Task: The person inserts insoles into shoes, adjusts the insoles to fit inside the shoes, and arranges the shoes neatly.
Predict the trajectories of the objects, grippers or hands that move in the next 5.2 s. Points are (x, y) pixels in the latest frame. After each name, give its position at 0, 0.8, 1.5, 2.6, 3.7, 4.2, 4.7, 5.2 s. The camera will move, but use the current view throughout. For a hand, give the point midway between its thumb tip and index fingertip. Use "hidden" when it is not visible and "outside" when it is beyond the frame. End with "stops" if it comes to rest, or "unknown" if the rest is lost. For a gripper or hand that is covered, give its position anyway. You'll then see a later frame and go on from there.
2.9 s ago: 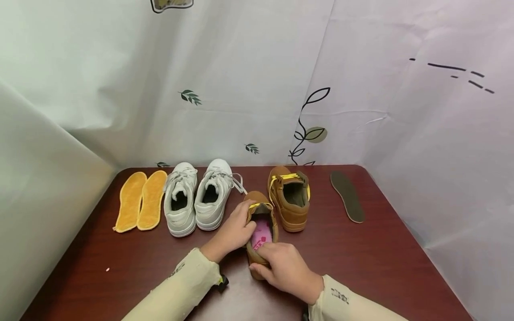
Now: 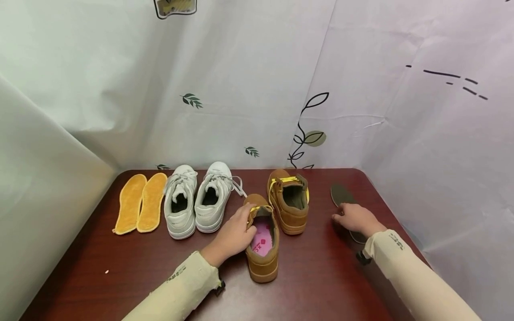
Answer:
brown shoe with yellow laces: (262, 238) (262, 237) (261, 237) (261, 237) (259, 240) (260, 252) (260, 251) (255, 244)
dark olive insole: (348, 210) (347, 212) (348, 218) (329, 212) (290, 253) (288, 257) (283, 254) (269, 252)
right hand: (335, 215) (342, 209) (344, 216) (325, 207) (282, 247) (277, 255) (280, 254) (269, 249)

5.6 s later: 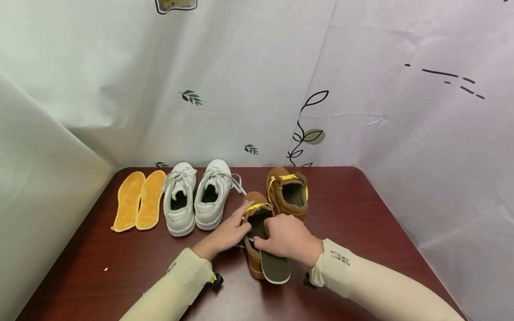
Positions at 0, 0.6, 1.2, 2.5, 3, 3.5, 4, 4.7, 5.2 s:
dark olive insole: (269, 250) (269, 252) (265, 243) (263, 234) (263, 233) (262, 228) (262, 226) (261, 227) (261, 235)
right hand: (260, 244) (263, 254) (262, 243) (258, 249) (262, 248) (258, 240) (256, 239) (255, 244) (259, 263)

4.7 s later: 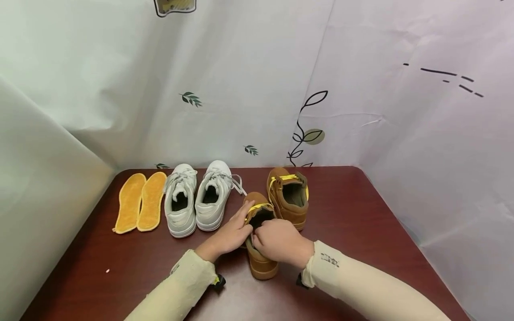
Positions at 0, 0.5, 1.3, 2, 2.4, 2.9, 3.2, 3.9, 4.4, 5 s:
brown shoe with yellow laces: (257, 230) (260, 233) (262, 233) (265, 234) (273, 230) (296, 216) (313, 209) (358, 190) (358, 188) (344, 192)
dark olive insole: (262, 227) (262, 235) (263, 233) (265, 239) (273, 239) (291, 227) (302, 222) (339, 199) (344, 196) (335, 194)
left hand: (249, 214) (249, 214) (246, 214) (235, 221) (242, 221) (258, 216) (274, 224) (316, 213) (323, 217) (318, 234)
right hand: (256, 245) (260, 264) (256, 266) (264, 279) (270, 279) (291, 260) (302, 254) (331, 233) (337, 227) (327, 221)

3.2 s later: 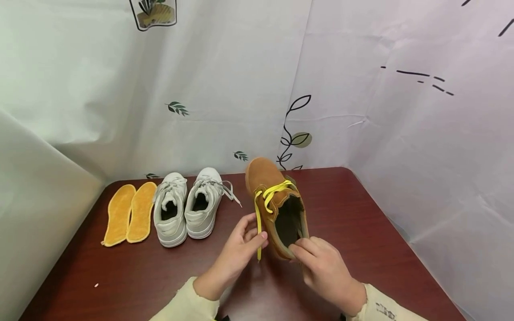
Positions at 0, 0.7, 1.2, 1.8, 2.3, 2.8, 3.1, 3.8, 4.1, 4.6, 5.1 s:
brown shoe with yellow laces: (277, 208) (326, 187) (331, 186) (322, 190) (311, 191) (304, 191) (297, 195) stops
dark olive insole: (288, 223) (324, 199) (330, 196) (322, 195) (313, 193) hidden hidden hidden hidden hidden hidden
left hand: (262, 227) (303, 214) (310, 218) (307, 235) (271, 240) (239, 238) (231, 236) (224, 232) (223, 229) (216, 225) (195, 223)
right hand: (289, 254) (318, 233) (324, 227) (316, 222) (304, 217) (303, 212) (304, 201) (294, 206) (289, 210) (282, 209) (243, 220)

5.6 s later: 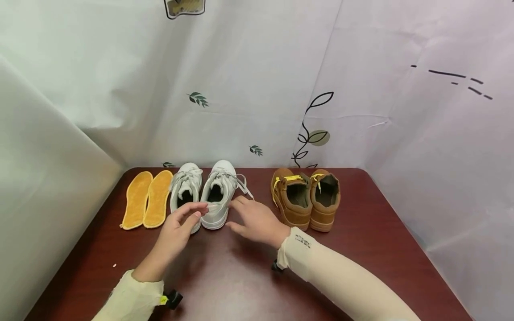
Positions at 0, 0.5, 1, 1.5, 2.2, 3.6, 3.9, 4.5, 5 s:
white sneaker: (218, 194) (218, 193) (218, 194) (229, 195) (243, 195) (252, 226) stops
left hand: (198, 210) (191, 212) (192, 214) (200, 216) (213, 207) (233, 218) (236, 217) stops
right hand: (223, 216) (204, 215) (207, 218) (217, 222) (238, 236) (250, 268) (249, 256) (248, 212) (247, 210)

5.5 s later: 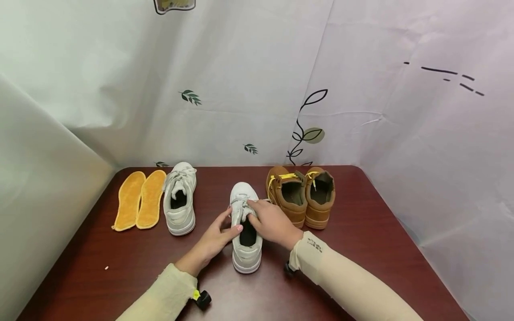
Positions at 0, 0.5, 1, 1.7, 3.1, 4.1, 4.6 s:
yellow fleece insole: (150, 199) (150, 199) (150, 199) (151, 198) (150, 217) (140, 213) (169, 229)
left hand: (231, 220) (232, 219) (190, 202) (152, 211) (150, 214) (136, 206) (173, 217)

